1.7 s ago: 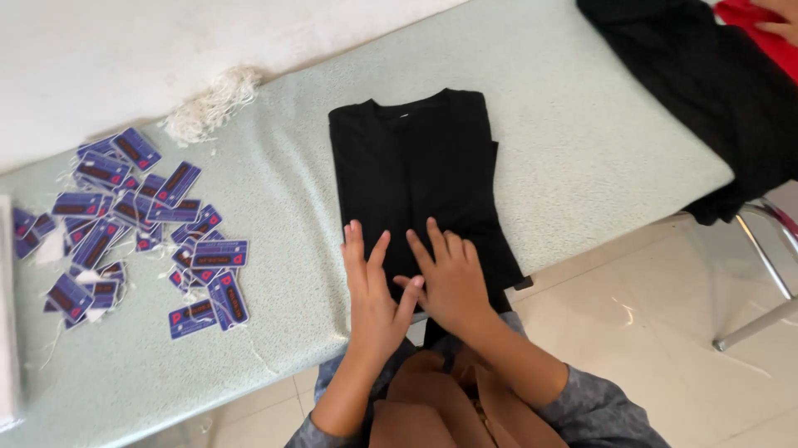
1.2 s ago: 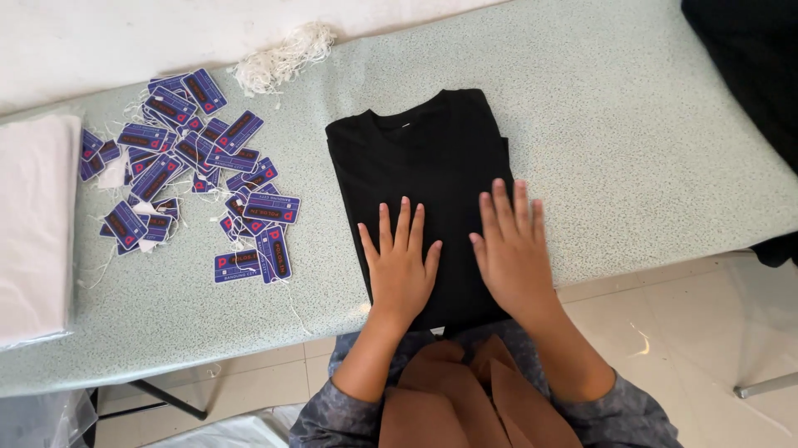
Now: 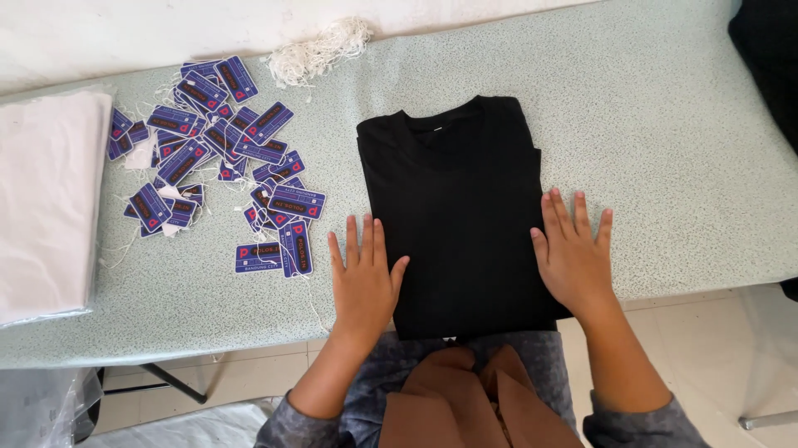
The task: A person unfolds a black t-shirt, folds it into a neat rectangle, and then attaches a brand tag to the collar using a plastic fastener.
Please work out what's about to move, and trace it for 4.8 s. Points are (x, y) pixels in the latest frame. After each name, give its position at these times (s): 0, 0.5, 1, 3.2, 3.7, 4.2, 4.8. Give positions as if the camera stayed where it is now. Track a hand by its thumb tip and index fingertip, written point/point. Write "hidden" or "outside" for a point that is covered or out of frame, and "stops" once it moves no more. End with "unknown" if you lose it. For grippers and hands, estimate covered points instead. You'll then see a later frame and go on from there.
black t-shirt: (458, 219) (470, 217) (462, 208) hidden (607, 139) (629, 126) (462, 199)
pile of purple brand tags: (218, 164) (218, 164) (218, 164) (196, 103) (190, 116) stops
left hand: (412, 253)/(380, 216) (437, 170)/(420, 134) (357, 132)/(351, 110) (211, 134)/(153, 131) (343, 148)/(325, 118) (272, 140)/(266, 125) (360, 186)/(355, 165)
right hand: (530, 228)/(545, 195) (469, 159)/(462, 130) (504, 100)/(509, 87) unknown

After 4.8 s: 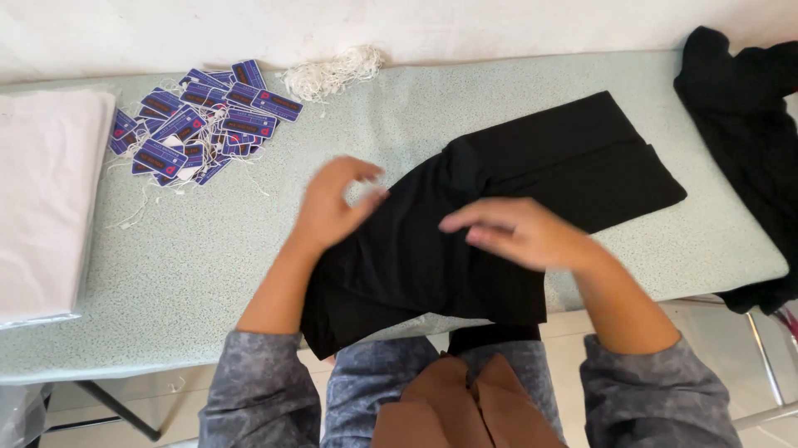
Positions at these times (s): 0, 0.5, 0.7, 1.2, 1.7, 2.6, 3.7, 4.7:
black t-shirt: (480, 205) (482, 214) (484, 196) (488, 191) (487, 185) (488, 215) (491, 166) (516, 196)
left hand: (385, 190)/(381, 170) (401, 218)/(401, 215) (281, 135)/(282, 136) (326, 162)/(328, 152) (322, 147)/(310, 146) (264, 269)/(268, 269) (435, 176)/(419, 144) (348, 264)/(312, 221)
right hand: (471, 235)/(445, 226) (586, 144)/(588, 140) (614, 135)/(616, 125) (648, 117)/(644, 112) (631, 117)/(637, 101) (714, 143)/(707, 138) (560, 130)/(576, 114) (655, 208)/(659, 193)

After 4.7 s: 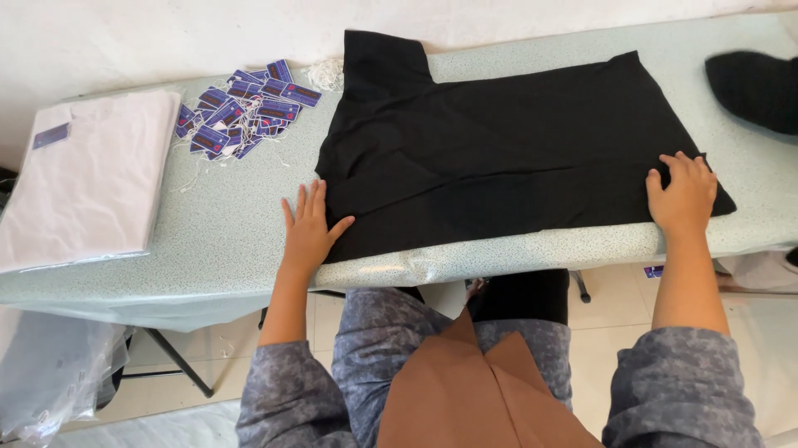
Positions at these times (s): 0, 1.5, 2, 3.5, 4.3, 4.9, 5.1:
black t-shirt: (505, 159) (507, 205) (501, 202) (493, 184) (480, 184) stops
left hand: (351, 219)/(322, 183) (344, 368)/(364, 349) (350, 376)/(360, 370) (313, 296)/(313, 305) (294, 289)/(293, 291) (280, 285)/(285, 287) (281, 285)/(285, 287)
right hand: (655, 170)/(662, 156) (746, 305)/(715, 276) (734, 288)/(710, 272) (724, 215)/(734, 197) (671, 213)/(669, 202) (658, 221)/(656, 205) (658, 220)/(656, 205)

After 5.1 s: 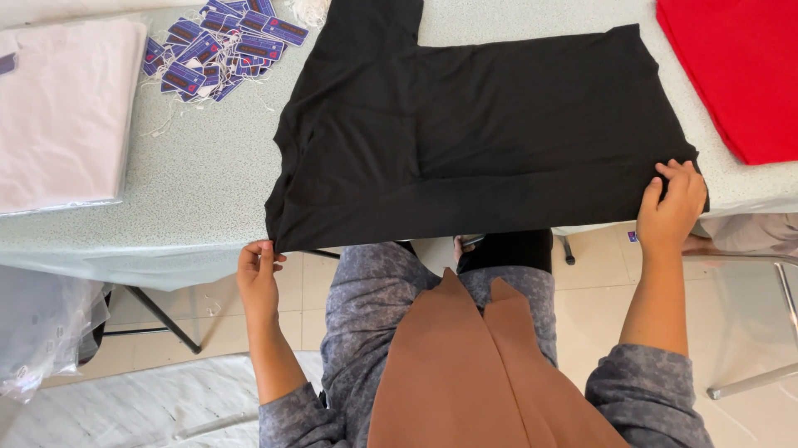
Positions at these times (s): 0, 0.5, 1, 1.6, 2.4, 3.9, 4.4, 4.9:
left hand: (265, 244)/(270, 246) (265, 244)/(269, 247) (265, 244)/(270, 247) (265, 244)/(270, 246) (267, 244)/(271, 246) (379, 137)/(372, 117) (358, 130)/(353, 107) (352, 319)/(375, 303)
right hand: (660, 182)/(659, 166) (659, 183)/(659, 166) (660, 183)/(659, 167) (660, 183)/(659, 167) (661, 183)/(660, 166) (676, 178)/(675, 170) (682, 175)/(683, 163) (431, 136)/(423, 110)

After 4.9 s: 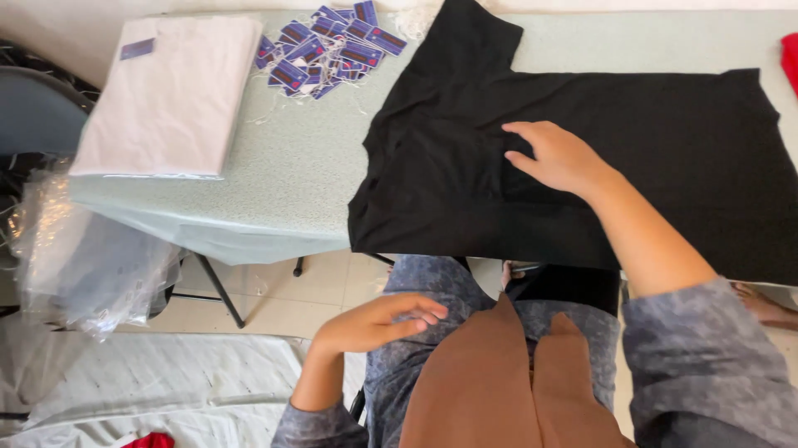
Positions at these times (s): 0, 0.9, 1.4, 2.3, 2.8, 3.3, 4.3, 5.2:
black t-shirt: (574, 172) (563, 164) (566, 168) (572, 170) (561, 167) (557, 157) (531, 157) (532, 153)
left hand: (423, 316)/(445, 305) (358, 187)/(389, 185) (380, 226)/(383, 202) (442, 194)/(433, 161) (439, 188)/(430, 153) (424, 186)/(413, 148) (407, 9)/(400, 7) (417, 16)/(374, 18)
right hand: (517, 153)/(513, 128) (441, 231)/(435, 209) (438, 260)/(429, 220) (690, 266)/(703, 242) (700, 203)/(715, 177) (691, 196)/(702, 168) (689, 76)/(704, 67) (730, 67)/(695, 67)

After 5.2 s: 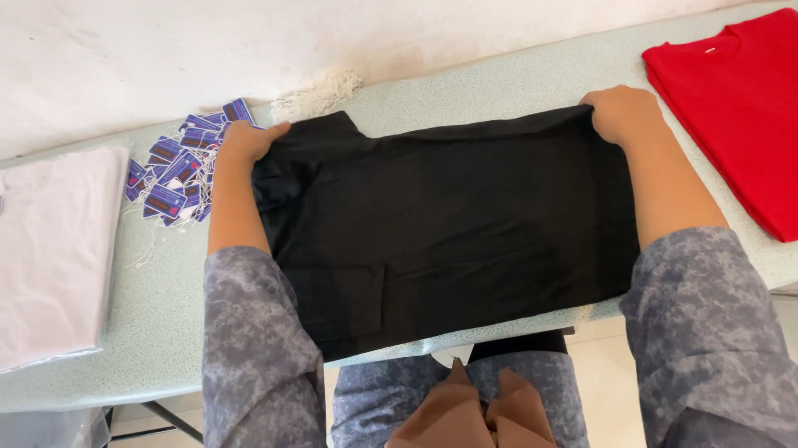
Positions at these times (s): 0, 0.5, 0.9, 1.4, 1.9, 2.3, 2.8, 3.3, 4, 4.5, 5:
black t-shirt: (449, 230) (455, 234) (472, 264) (467, 268) (471, 262) (473, 256) (464, 262) (457, 263) (462, 257) (442, 257) (439, 259)
left hand: (288, 124)/(246, 131) (245, 92)/(216, 68) (275, 272)/(273, 220) (264, 305)/(274, 256) (425, 231)/(424, 201) (427, 232)/(409, 190) (274, 296)/(270, 277) (301, 326)/(292, 324) (279, 260)/(278, 263) (250, 220)/(245, 236) (265, 214)/(250, 222)
right hand: (612, 110)/(581, 109) (618, 107)/(593, 100) (653, 184)/(616, 174) (670, 185)/(632, 174) (588, 171)/(582, 150) (590, 168)/(602, 139) (491, 200)/(488, 179) (362, 274)/(355, 265) (369, 231)/(365, 207) (344, 271)/(328, 248) (350, 284)/(330, 256)

